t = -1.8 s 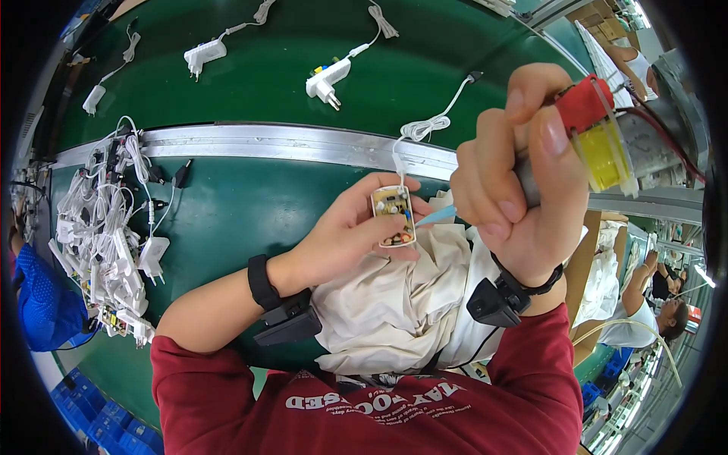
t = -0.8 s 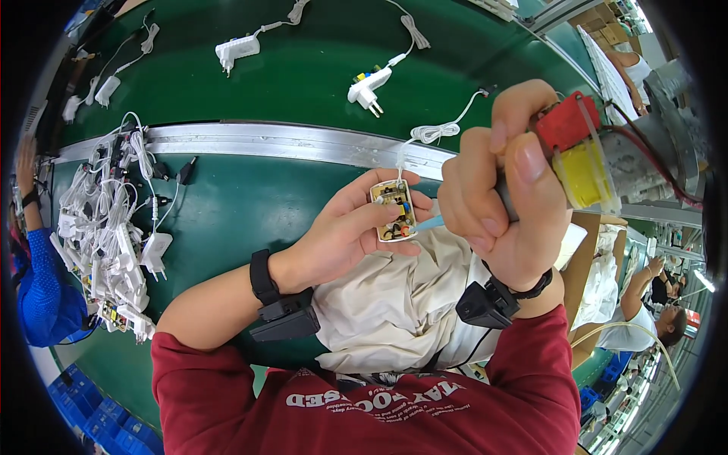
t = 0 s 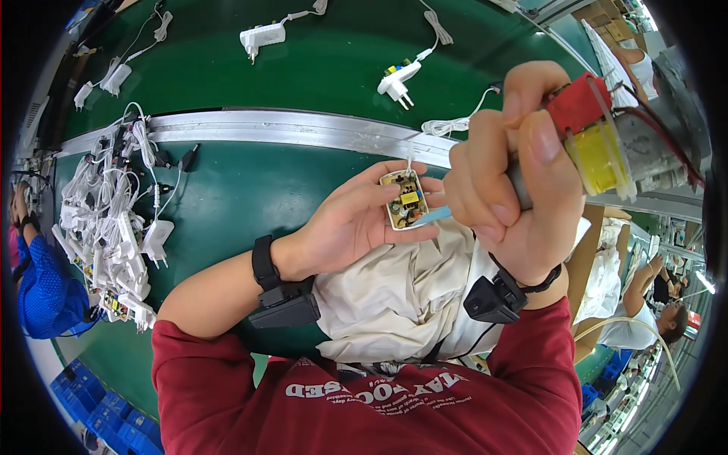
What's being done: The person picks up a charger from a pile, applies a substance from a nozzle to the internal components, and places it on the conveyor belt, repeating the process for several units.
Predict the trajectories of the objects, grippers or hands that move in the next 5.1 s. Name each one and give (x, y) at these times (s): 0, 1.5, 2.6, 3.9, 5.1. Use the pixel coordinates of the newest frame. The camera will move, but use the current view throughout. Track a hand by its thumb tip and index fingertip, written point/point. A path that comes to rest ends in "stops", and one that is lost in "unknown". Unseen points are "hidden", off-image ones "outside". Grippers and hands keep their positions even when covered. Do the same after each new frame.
glue dispenser with blue nozzle: (597, 159) (588, 178) (600, 113) (591, 137) (601, 138)
white charger with cable: (405, 199) (606, 84) (641, 155) hidden hidden
white charger with cable: (399, 80) (399, 80) (417, 168) (407, 184) (432, 182)
left hand: (398, 182)/(425, 168) (580, 127)/(587, 89) (402, 154)/(407, 159) (406, 183)/(420, 156) (415, 156)/(440, 149)
right hand: (551, 101)/(515, 108) (517, 158)/(502, 127) (548, 57)/(526, 57) (537, 80)/(520, 104) (553, 95)/(518, 82)

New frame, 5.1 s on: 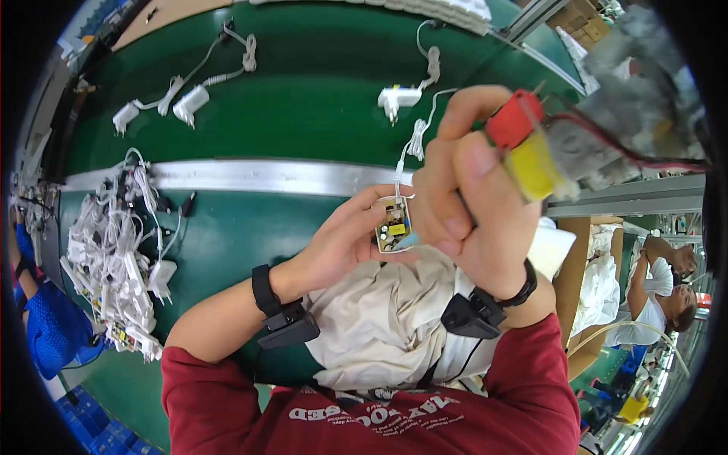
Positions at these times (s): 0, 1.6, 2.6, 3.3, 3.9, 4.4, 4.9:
glue dispenser with blue nozzle: (533, 167) (547, 152) (546, 179) (540, 184) (529, 192) (565, 177) (543, 176)
white charger with cable: (394, 224) (570, 196) hidden hidden hidden hidden hidden
white charger with cable: (399, 99) (414, 255) (398, 228) (393, 224) (391, 223) (427, 215) (431, 131)
white charger with cable: (191, 104) (191, 104) (191, 104) (191, 104) (191, 104) (191, 104) (273, 82)
left hand: (384, 198)/(410, 187) (421, 254)/(431, 227) (403, 230)/(416, 203) (394, 211)/(420, 202) (390, 208)/(423, 203) (408, 189)/(436, 187) (349, 88)/(341, 58)
right hand: (475, 139)/(449, 128) (504, 118)/(483, 116) (500, 132)/(480, 150) (504, 141)/(474, 153) (494, 156)/(467, 164) (535, 132)/(483, 126) (493, 142)/(472, 139)

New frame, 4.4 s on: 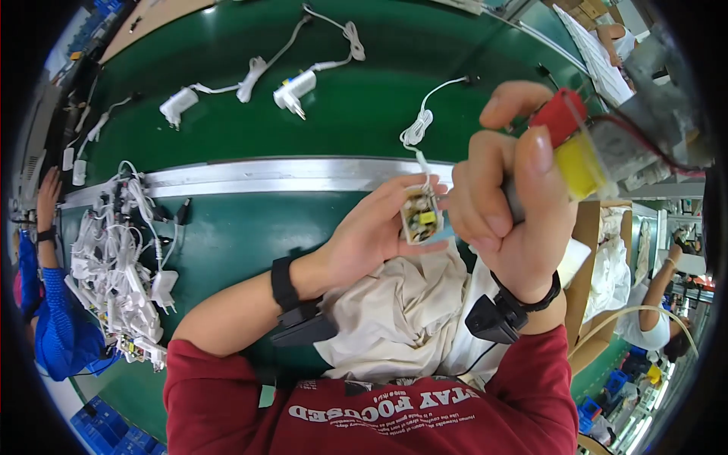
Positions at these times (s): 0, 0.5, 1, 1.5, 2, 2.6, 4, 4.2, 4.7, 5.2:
glue dispenser with blue nozzle: (580, 166) (555, 165) (574, 138) (558, 143) (552, 151) (550, 173) (566, 171) (563, 176) (544, 175) (568, 143)
white charger with cable: (421, 215) (605, 169) stops
white charger with cable: (295, 90) (236, 82) (392, 232) (405, 248) (406, 248) (385, 229) (414, 218) (452, 128) (438, 144) (438, 144)
white charger with cable: (179, 105) (179, 105) (179, 105) (179, 105) (179, 105) (179, 105) (179, 105) (179, 105) (265, 90) (388, 247)
left hand: (406, 180)/(437, 175) (337, 76)/(325, 46) (392, 203)/(394, 190) (417, 256)/(428, 216) (417, 257)/(432, 217) (395, 222)/(414, 198) (414, 193)/(431, 166) (454, 139)/(465, 103) (274, 93)/(264, 79) (398, 220)/(407, 212)
right hand: (544, 113)/(482, 108) (494, 126)/(469, 124) (522, 85)/(481, 88) (510, 88)/(465, 101) (507, 89)/(469, 106) (508, 113)/(463, 128) (514, 130)/(477, 126) (510, 139)/(475, 137) (471, 144)/(466, 149) (505, 106)/(484, 109)

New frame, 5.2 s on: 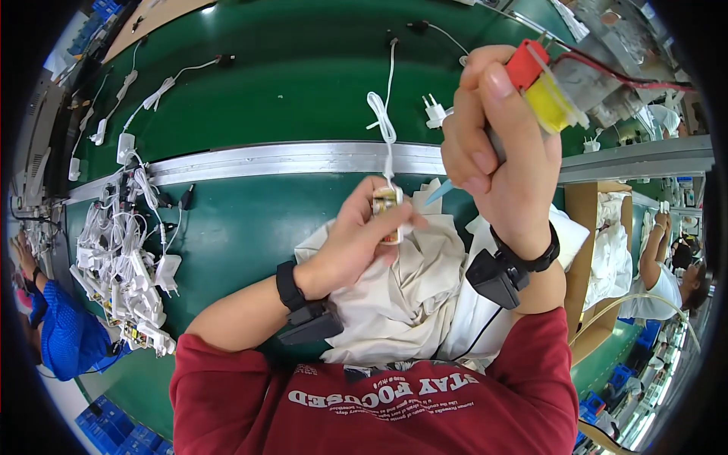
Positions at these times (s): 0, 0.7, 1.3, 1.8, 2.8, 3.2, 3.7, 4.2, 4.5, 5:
glue dispenser with blue nozzle: (548, 105) (540, 111) (530, 121) (530, 121) (538, 133) (541, 134) (533, 136) (511, 147) (493, 136) (531, 131)
white charger with cable: (388, 214) (400, 221) (398, 220) (398, 219) (399, 211) (409, 211) (414, 207) (580, 142) stops
white charger with cable: (125, 148) (125, 148) (125, 148) (125, 148) (125, 148) (125, 148) (125, 148) (125, 148) (125, 148) (206, 120)
left hand: (398, 198)/(407, 192) (411, 219)/(423, 194) (406, 219)/(418, 193) (405, 216)/(417, 192) (394, 204)/(415, 181) (390, 191)/(423, 181) (381, 178)/(428, 174) (449, 105)/(452, 72) (456, 109)/(451, 84) (204, 117)/(188, 99)
right hand: (486, 74)/(469, 80) (484, 77)/(454, 83) (471, 86)/(447, 95) (470, 88)/(447, 100) (479, 100)/(465, 122) (487, 86)/(467, 117) (473, 108)/(455, 115) (458, 123)/(446, 121) (440, 109)/(429, 117) (463, 102)/(455, 108)

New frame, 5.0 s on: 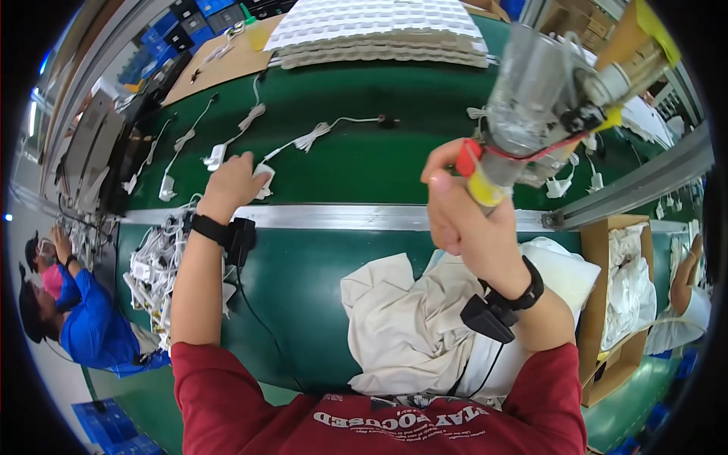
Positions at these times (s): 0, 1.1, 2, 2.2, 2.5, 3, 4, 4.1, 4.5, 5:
glue dispenser with blue nozzle: (487, 187) (488, 172) (483, 185) (481, 183) (470, 202) (476, 192) (473, 186) (480, 182) (487, 171) (471, 187)
white charger with cable: (262, 180) (414, 262) (391, 246) (391, 246) (393, 247) (397, 247) (560, 185) stops
white charger with cable: (215, 157) (215, 157) (215, 157) (215, 157) (215, 157) (215, 157) (300, 152) (317, 173) (390, 268) (398, 269)
left hand: (259, 176)/(245, 159) (429, 274)/(443, 247) (411, 255)/(429, 234) (412, 252)/(430, 234) (409, 246)/(433, 235) (414, 243)/(438, 237) (314, 148)/(313, 149) (327, 154)/(347, 156) (413, 275)/(428, 250) (419, 285)/(433, 251)
right hand: (431, 175)/(431, 178) (442, 154)/(441, 164) (436, 166)/(433, 176) (436, 163)/(435, 175) (426, 184)/(430, 194) (434, 180)/(424, 173) (421, 180)/(421, 177) (429, 175)/(426, 175) (440, 154)/(431, 160) (429, 172)/(431, 182)

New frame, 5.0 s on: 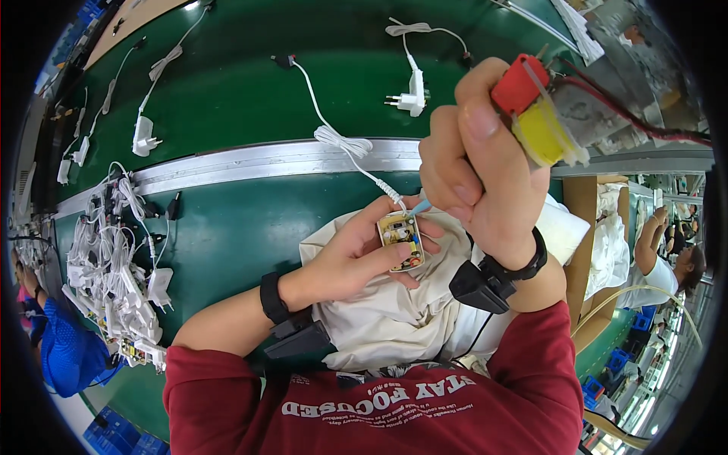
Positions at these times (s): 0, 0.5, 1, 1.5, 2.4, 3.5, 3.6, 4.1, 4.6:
glue dispenser with blue nozzle: (544, 133) (561, 139) (553, 159) (546, 172) (551, 166) (531, 150) (530, 141) (560, 115) (553, 113)
white charger with cable: (400, 240) (399, 236) (380, 225) (391, 224) (397, 228) (349, 55) (364, 48) stops
white charger with cable: (143, 135) (143, 135) (143, 135) (143, 135) (143, 135) (143, 135) (143, 135) (337, 191) (416, 226)
left hand: (409, 245)/(421, 198) (405, 235)/(420, 200) (385, 217)/(406, 185) (387, 211)/(413, 185) (390, 210)/(418, 189) (362, 71)/(349, 41) (314, 71)/(289, 46) (328, 136)/(341, 137) (411, 236)/(423, 195)
right hand: (481, 96)/(465, 112) (507, 94)/(465, 90) (490, 125)/(465, 132) (485, 145)/(457, 144) (497, 134)/(448, 114) (462, 114)/(428, 106) (461, 109)/(432, 104) (497, 73)/(465, 74) (496, 69)/(463, 74)

